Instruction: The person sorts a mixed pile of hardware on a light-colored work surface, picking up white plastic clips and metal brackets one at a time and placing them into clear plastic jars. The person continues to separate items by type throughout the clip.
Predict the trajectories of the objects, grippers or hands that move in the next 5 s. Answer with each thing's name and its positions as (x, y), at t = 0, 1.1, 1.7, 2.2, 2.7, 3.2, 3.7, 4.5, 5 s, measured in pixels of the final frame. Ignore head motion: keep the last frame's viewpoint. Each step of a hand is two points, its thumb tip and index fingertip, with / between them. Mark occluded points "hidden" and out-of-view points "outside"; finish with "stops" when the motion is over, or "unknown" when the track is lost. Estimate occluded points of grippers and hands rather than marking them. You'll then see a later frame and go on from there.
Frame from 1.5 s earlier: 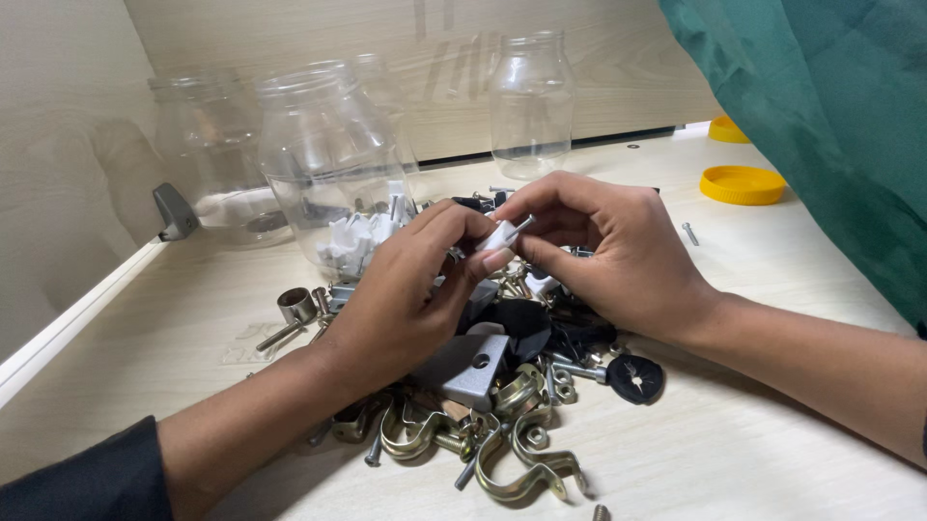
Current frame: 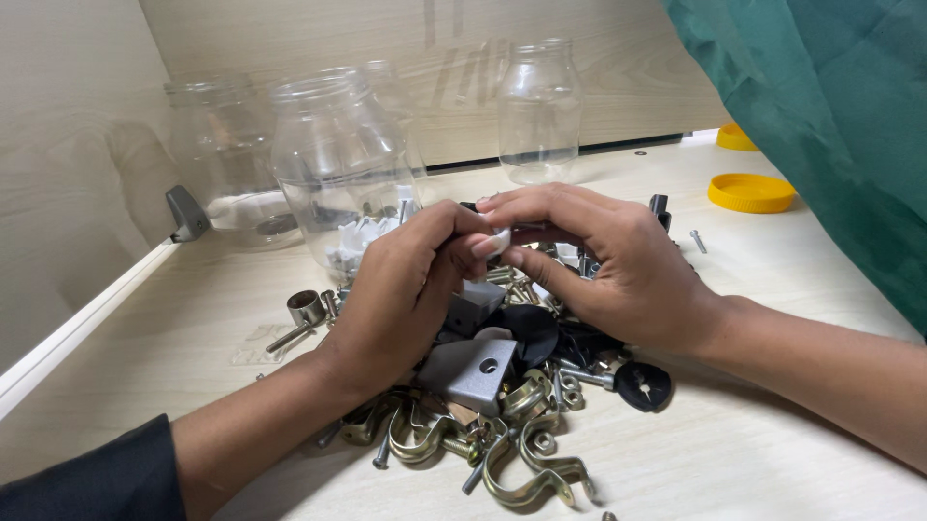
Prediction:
clear plastic jar with white clips: (348, 177) (348, 177) (392, 165) (439, 176) (445, 179) (446, 178) (395, 165) (348, 178) (348, 178)
white plastic nail clip: (495, 240) (500, 235) (509, 213) (552, 164) (519, 192) hidden hidden hidden hidden
left hand: (483, 244)/(484, 240) (397, 209)/(234, 151) (436, 249)/(315, 125) (445, 265)/(376, 128) (449, 269)/(381, 130) (449, 269)/(381, 130) (440, 250)/(316, 123) (418, 205)/(320, 103) (501, 289)/(476, 229)
right hand: (516, 265)/(491, 220) (511, 264)/(510, 247) (519, 242)/(516, 210) (549, 199)/(558, 147) (531, 220)/(510, 169) (538, 233)/(495, 172) (540, 243)/(517, 155) (536, 250)/(519, 202) (525, 259)/(515, 222)

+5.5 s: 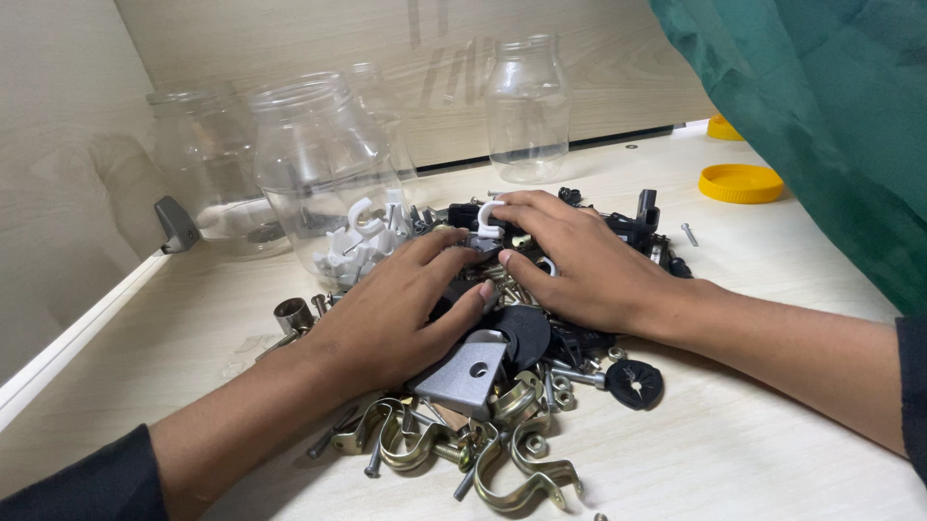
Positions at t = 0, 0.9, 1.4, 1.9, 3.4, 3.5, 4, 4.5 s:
clear plastic jar with white clips: (332, 184) (332, 184) (332, 184) (332, 184) (368, 168) (371, 170) (389, 175) (392, 177)
white plastic nail clip: (490, 220) (486, 246) (500, 237) (490, 241) (438, 141) (424, 139) (432, 153) (416, 226)
left hand: (482, 293)/(473, 253) (459, 270)/(460, 259) (436, 255)/(413, 166) (383, 212)/(206, 152) (409, 254)/(299, 160) (414, 256)/(302, 154) (417, 265)/(312, 155) (415, 268)/(308, 155)
right hand: (504, 260)/(493, 211) (478, 278)/(483, 245) (482, 266)/(496, 242) (491, 250)/(484, 228) (452, 167)/(427, 131) (455, 166)/(413, 137) (447, 175)/(429, 147) (465, 171)/(438, 148)

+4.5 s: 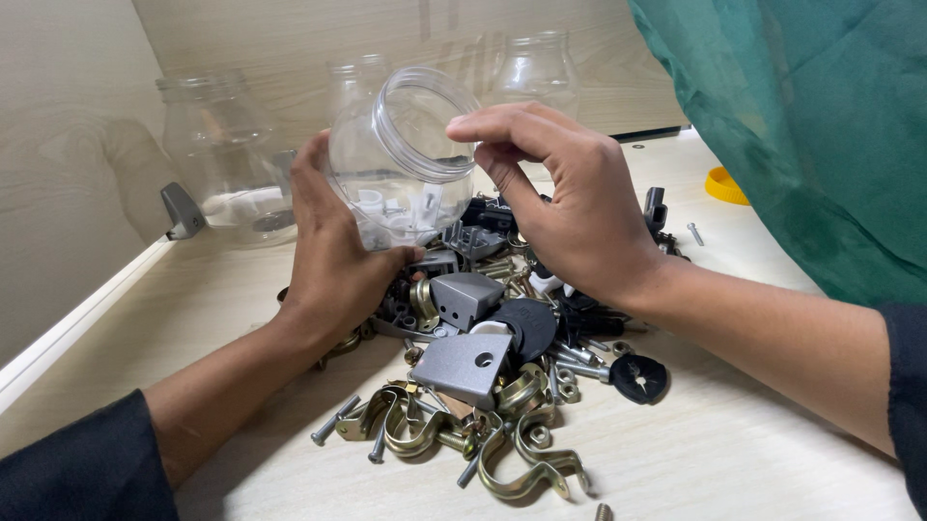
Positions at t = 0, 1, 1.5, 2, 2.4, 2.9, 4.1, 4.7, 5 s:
clear plastic jar with white clips: (403, 162) (347, 170) stops
white plastic nail clip: (491, 327) (491, 327) (484, 330) (492, 281) (499, 244) (494, 256) (479, 230) (493, 230) (494, 225)
left hand: (422, 255)/(319, 138) (410, 216)/(274, 173) (401, 214)/(323, 117) (514, 288)/(504, 223) (507, 273)/(485, 228) (491, 265)/(472, 256) (478, 252)/(461, 241) (470, 253)/(469, 227) (468, 255)/(474, 214)
right hand: (478, 156)/(452, 132) (490, 237)/(481, 221) (484, 330)/(496, 319) (520, 309)/(515, 288) (505, 231)/(511, 225) (504, 269)/(493, 240) (499, 240)/(481, 221) (507, 256)/(495, 215) (507, 248)/(492, 209)

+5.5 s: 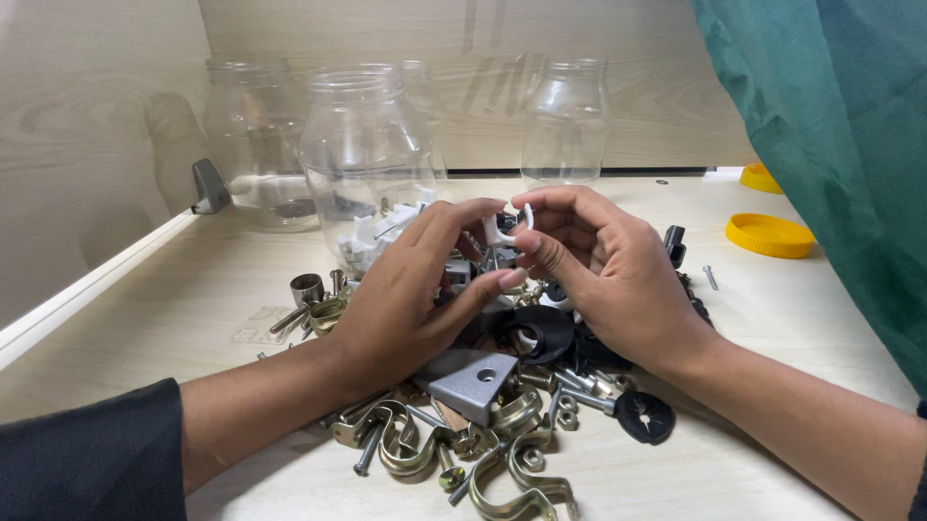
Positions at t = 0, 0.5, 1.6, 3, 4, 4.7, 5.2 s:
white plastic nail clip: (507, 229) (506, 226) (499, 252) (484, 271) (501, 267) (500, 250) (492, 250)
left hand: (509, 283)/(496, 208) (491, 276)/(498, 196) (484, 271)/(480, 252) (491, 268)/(485, 241) (488, 297)/(506, 250) (500, 271)/(496, 254) (496, 263)/(491, 246)
right hand: (525, 245)/(514, 212) (524, 242)/(519, 216) (506, 263)/(507, 240) (485, 310)/(489, 254) (492, 280)/(534, 276) (519, 253)/(505, 227) (516, 258)/(506, 230)

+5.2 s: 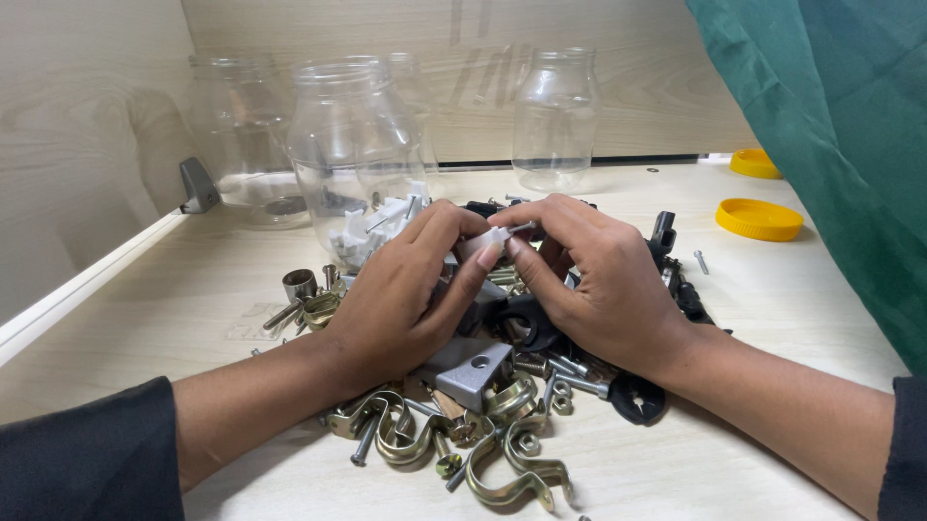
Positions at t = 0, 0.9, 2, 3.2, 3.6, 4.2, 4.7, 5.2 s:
clear plastic jar with white clips: (358, 165) (358, 165) (358, 165) (450, 155) (486, 166) (483, 168) (431, 141) (356, 157)
white plastic nail clip: (487, 243) (485, 252) (503, 248) (562, 164) (563, 150) (498, 232) hidden hidden
left hand: (491, 255)/(485, 239) (484, 248)/(477, 235) (426, 195)/(290, 119) (441, 239)/(399, 121) (455, 244)/(444, 142) (460, 253)/(440, 142) (448, 233)/(368, 114) (412, 209)/(281, 129)
right hand: (510, 250)/(500, 223) (502, 267)/(512, 233) (507, 241)/(525, 238) (570, 187)/(577, 156) (587, 168)/(582, 156) (559, 205)/(526, 188) (546, 212)/(520, 141) (526, 247)/(504, 204)

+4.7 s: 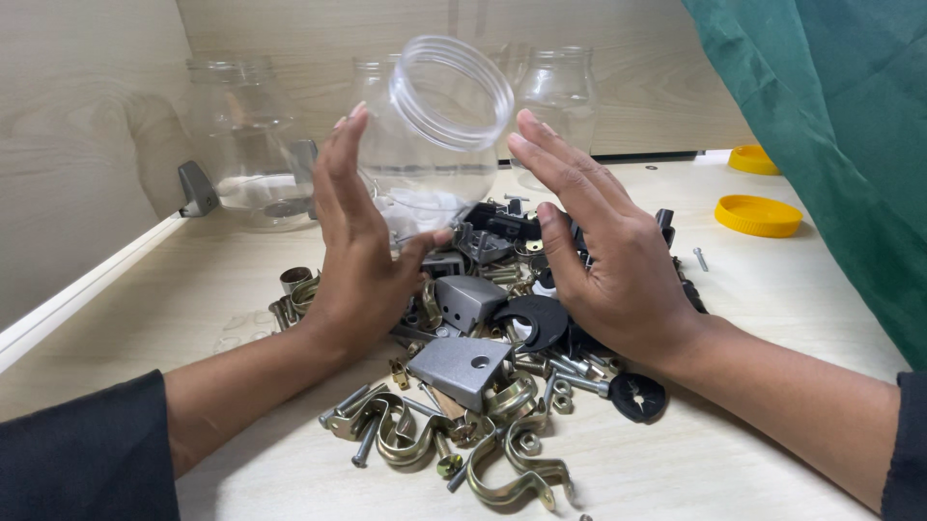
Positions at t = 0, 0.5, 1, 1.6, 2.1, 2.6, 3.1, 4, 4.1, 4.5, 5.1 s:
clear plastic jar with white clips: (426, 142) (352, 159) (336, 174) (326, 171) stops
white plastic nail clip: (546, 285) (546, 285) (546, 285) (546, 285) (546, 285) (551, 285) (539, 258) (495, 260) (496, 254) (497, 248) (488, 257)
left hand: (444, 233)/(362, 116) (408, 210)/(277, 132) (392, 212)/(264, 117) (470, 260)/(473, 213) (408, 233)/(432, 203) (434, 235)/(453, 213) (468, 265)/(482, 236) (494, 283)/(489, 256) (489, 281)/(487, 258) (484, 269)/(486, 242) (492, 263)/(487, 246)
right hand: (541, 211)/(513, 141) (522, 246)/(499, 204) (516, 266)/(495, 241) (506, 290)/(493, 274) (555, 238)/(512, 221) (551, 262)/(550, 253) (532, 259)/(532, 231) (512, 261)/(506, 246) (501, 258)/(510, 238) (499, 262)/(510, 243) (482, 293)/(502, 249)

